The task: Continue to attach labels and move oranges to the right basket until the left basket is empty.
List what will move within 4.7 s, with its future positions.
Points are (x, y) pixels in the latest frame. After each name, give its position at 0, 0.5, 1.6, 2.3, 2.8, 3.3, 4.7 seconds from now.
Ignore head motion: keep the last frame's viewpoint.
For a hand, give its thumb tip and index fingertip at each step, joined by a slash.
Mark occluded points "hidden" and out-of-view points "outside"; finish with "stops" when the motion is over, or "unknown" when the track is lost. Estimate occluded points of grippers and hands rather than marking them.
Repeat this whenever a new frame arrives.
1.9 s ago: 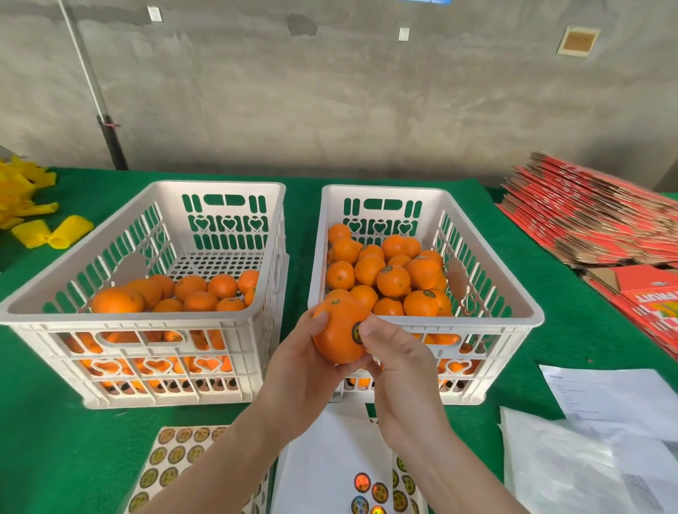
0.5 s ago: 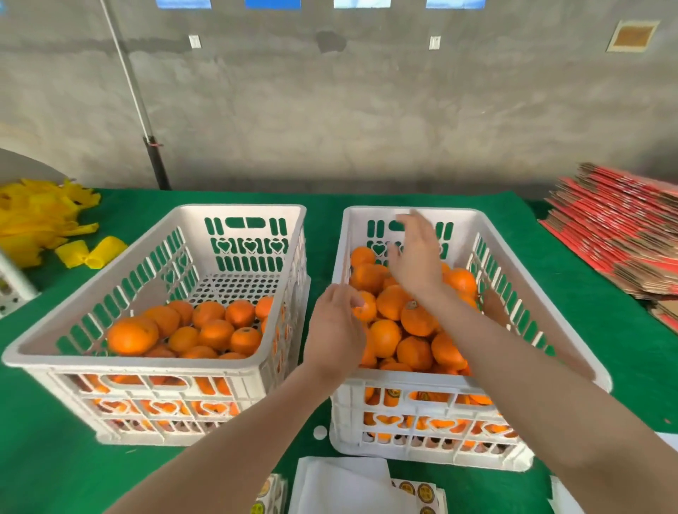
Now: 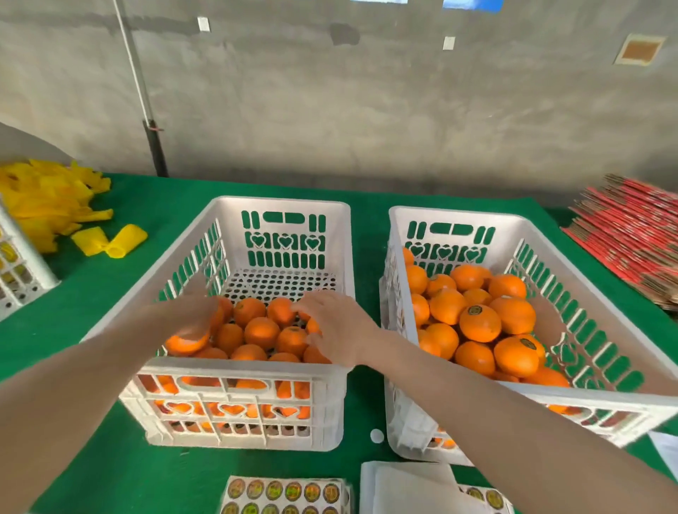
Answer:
orange: (224, 310) (255, 279) outside outside outside (443, 429) (504, 380)
partly used sticker sheet: (418, 492) (418, 492) outside outside outside stops
round holographic sticker: hidden hidden hidden outside (494, 471) (489, 413) (502, 364)
right hand: (306, 328)/(294, 299) (354, 370)/(341, 354) (482, 463)/(473, 461) outside (492, 478)/(497, 475) (498, 412)/(482, 406) (443, 398)/(490, 323)

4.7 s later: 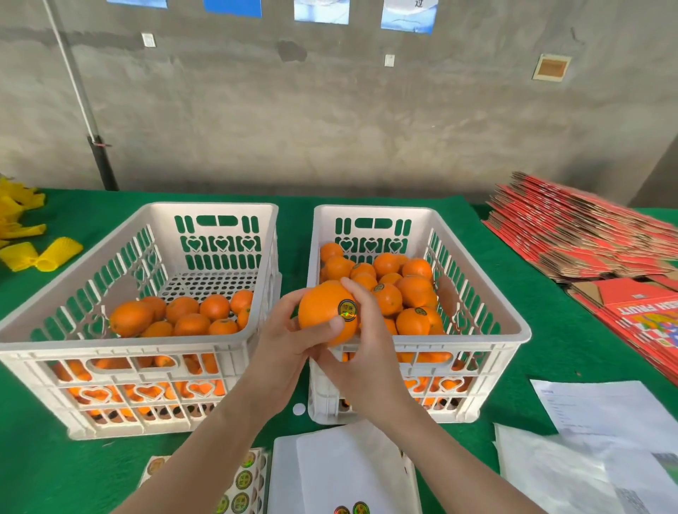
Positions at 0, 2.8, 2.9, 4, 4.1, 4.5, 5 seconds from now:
orange: (328, 313) (388, 269) stops
orange: (131, 318) (309, 485) (313, 480) (322, 462) (319, 462) (320, 460) (316, 439)
partly used sticker sheet: (350, 472) (343, 489) (346, 490) (352, 495) (351, 495) (347, 497) (342, 491)
round holographic sticker: hidden hidden hidden (357, 500) (358, 501) (358, 505) (352, 382)
left hand: (341, 320)/(329, 289) (301, 487)/(307, 473) (327, 493)/(320, 475) (336, 449)/(340, 453) (331, 442)/(340, 454) (336, 447)/(333, 450) (330, 444)/(329, 431)
right hand: (302, 341)/(335, 277) (353, 493)/(340, 457) (351, 497)/(338, 461) (347, 496)/(335, 477) (348, 497)/(334, 481) (358, 488)/(358, 492) (340, 456)/(347, 393)

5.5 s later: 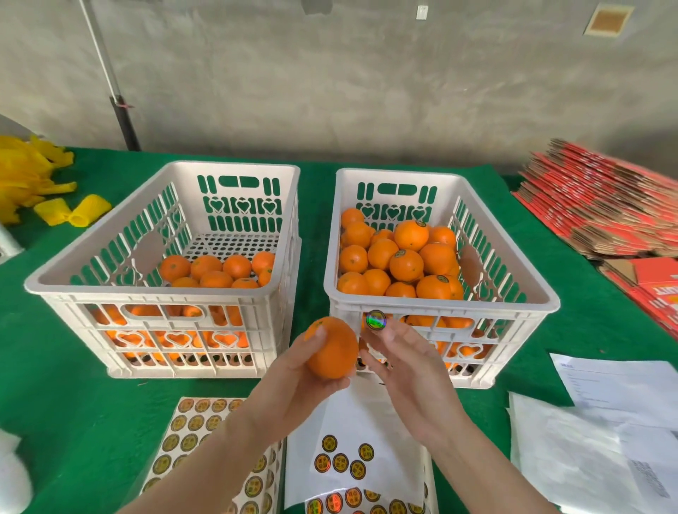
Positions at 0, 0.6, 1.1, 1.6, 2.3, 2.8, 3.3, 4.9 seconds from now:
orange: (331, 348) (339, 334) (334, 325) (381, 254) (387, 284) stops
partly used sticker sheet: (355, 445) (355, 445) (355, 445) (355, 445) (355, 445) (360, 443) (356, 439) (362, 413)
round holographic sticker: (375, 320) (353, 329) (350, 329) (398, 255) (372, 275) stops
round holographic sticker: hidden hidden hidden hidden (369, 454) (369, 454) (369, 449) (226, 220)
left hand: (334, 328)/(341, 327) (336, 311)/(354, 307) (334, 318)/(343, 301) (357, 245)/(366, 235) (311, 324)/(316, 315) (352, 448)/(330, 436) (344, 441)/(351, 441) (217, 290)/(216, 281)
right hand: (377, 334)/(366, 320) (354, 330)/(348, 322) (348, 331)/(360, 332) (358, 278)/(390, 226) (391, 248)/(396, 221) (386, 438)/(367, 427) (371, 444)/(364, 443) (234, 254)/(225, 216)

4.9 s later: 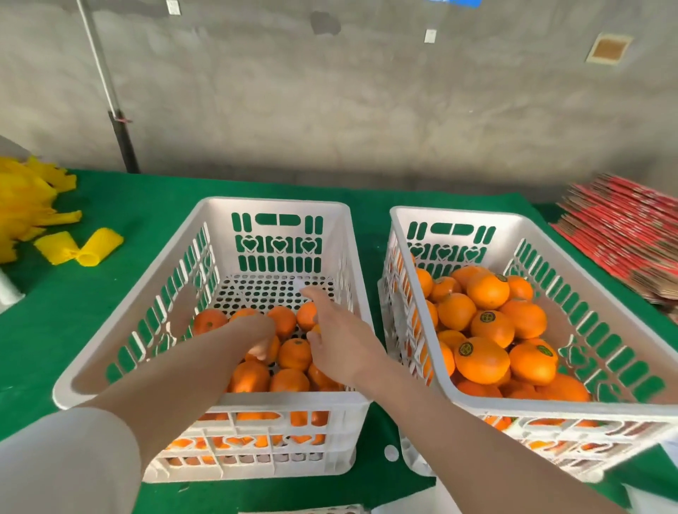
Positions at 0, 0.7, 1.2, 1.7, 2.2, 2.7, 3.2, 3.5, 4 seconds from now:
orange: (264, 348) (319, 303) (464, 367) (512, 384) (548, 368) (577, 361) (585, 359) stops
partly used sticker sheet: (424, 502) (424, 502) (424, 502) (424, 502) (424, 502) (424, 502) (424, 502) outside outside
round holographic sticker: (299, 286) (372, 241) (514, 388) (531, 393) (561, 369) hidden hidden hidden hidden
left hand: (267, 357)/(262, 342) (338, 323)/(308, 273) (462, 354)/(458, 321) (516, 377)/(496, 337) (539, 346)/(531, 324) (491, 359)/(505, 338) (421, 471)/(439, 460) outside outside
right hand: (309, 329)/(297, 282) (318, 326)/(376, 247) (532, 389)/(502, 382) (529, 387)/(531, 406) (512, 396)/(575, 334) (583, 362)/(570, 349) outside outside outside

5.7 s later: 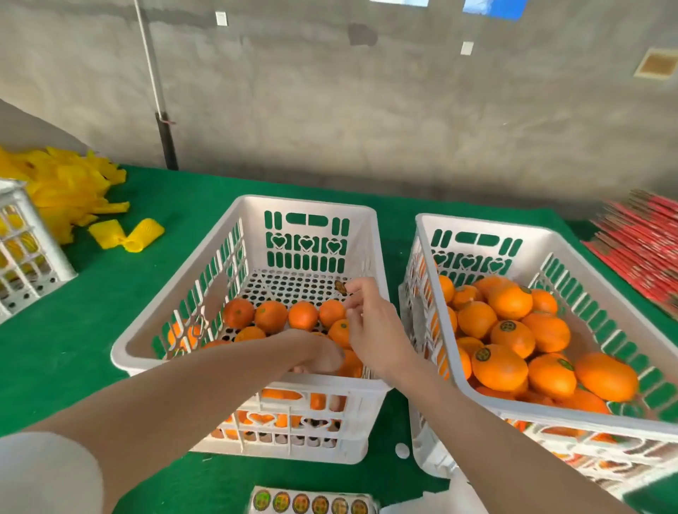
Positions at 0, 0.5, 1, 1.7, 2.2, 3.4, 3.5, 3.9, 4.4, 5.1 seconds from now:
orange: hidden (335, 291) (414, 308) (455, 347) (500, 333) (590, 325) stops
partly used sticker sheet: (458, 496) (458, 496) (458, 496) (458, 496) (458, 496) (458, 496) outside outside outside outside
round holographic sticker: (341, 286) (407, 249) (512, 283) (505, 366) (541, 343) (612, 325) stops
right hand: (351, 306)/(344, 287) (355, 300)/(401, 254) (517, 307)/(518, 297) (520, 364)/(530, 369) (529, 372)/(549, 308) outside outside outside outside (351, 310)/(334, 292)

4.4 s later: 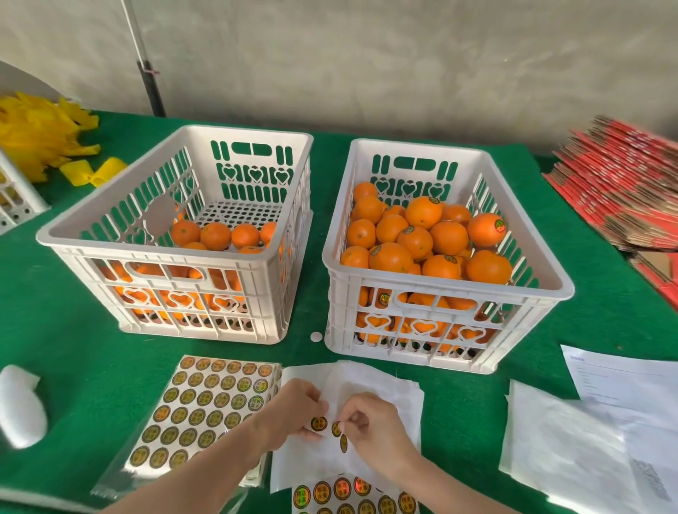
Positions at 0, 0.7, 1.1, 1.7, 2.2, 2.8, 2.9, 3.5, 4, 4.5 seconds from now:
orange: hidden hidden (195, 258) (205, 235) (192, 155) (278, 170) (290, 179) (311, 195) (366, 194) (403, 183)
partly used sticker sheet: (347, 422) (353, 362) (353, 362) (353, 362) (353, 362) (353, 362) (353, 362) (353, 362) (353, 362) hidden
round holographic sticker: (337, 428) hidden hidden (229, 167) (243, 88) (322, 169) (320, 183) (328, 209) (381, 208) hidden
left hand: (324, 404)/(326, 404) (163, 222)/(182, 217) (208, 263)/(212, 254) (221, 236)/(217, 234) (208, 194)/(217, 146) (271, 144)/(296, 157) (284, 149)/(313, 166) (308, 170)/(331, 183) (337, 168)/(371, 189) (372, 229)/(376, 226)
right hand: (344, 422)/(338, 426) (231, 197)/(217, 183) (236, 219)/(216, 186) (237, 205)/(228, 165) (195, 188)/(243, 96) (322, 169)/(318, 178) (322, 182)/(315, 192) (325, 201)/(332, 207) (338, 233)/(369, 168) (392, 197)/(415, 166)

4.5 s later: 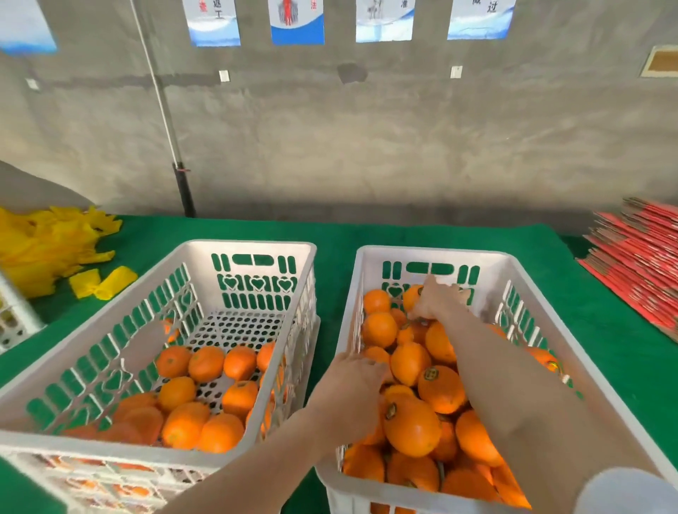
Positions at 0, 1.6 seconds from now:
orange: (417, 300) (371, 311)
right hand: (407, 313)/(430, 274) (252, 354)/(242, 325)

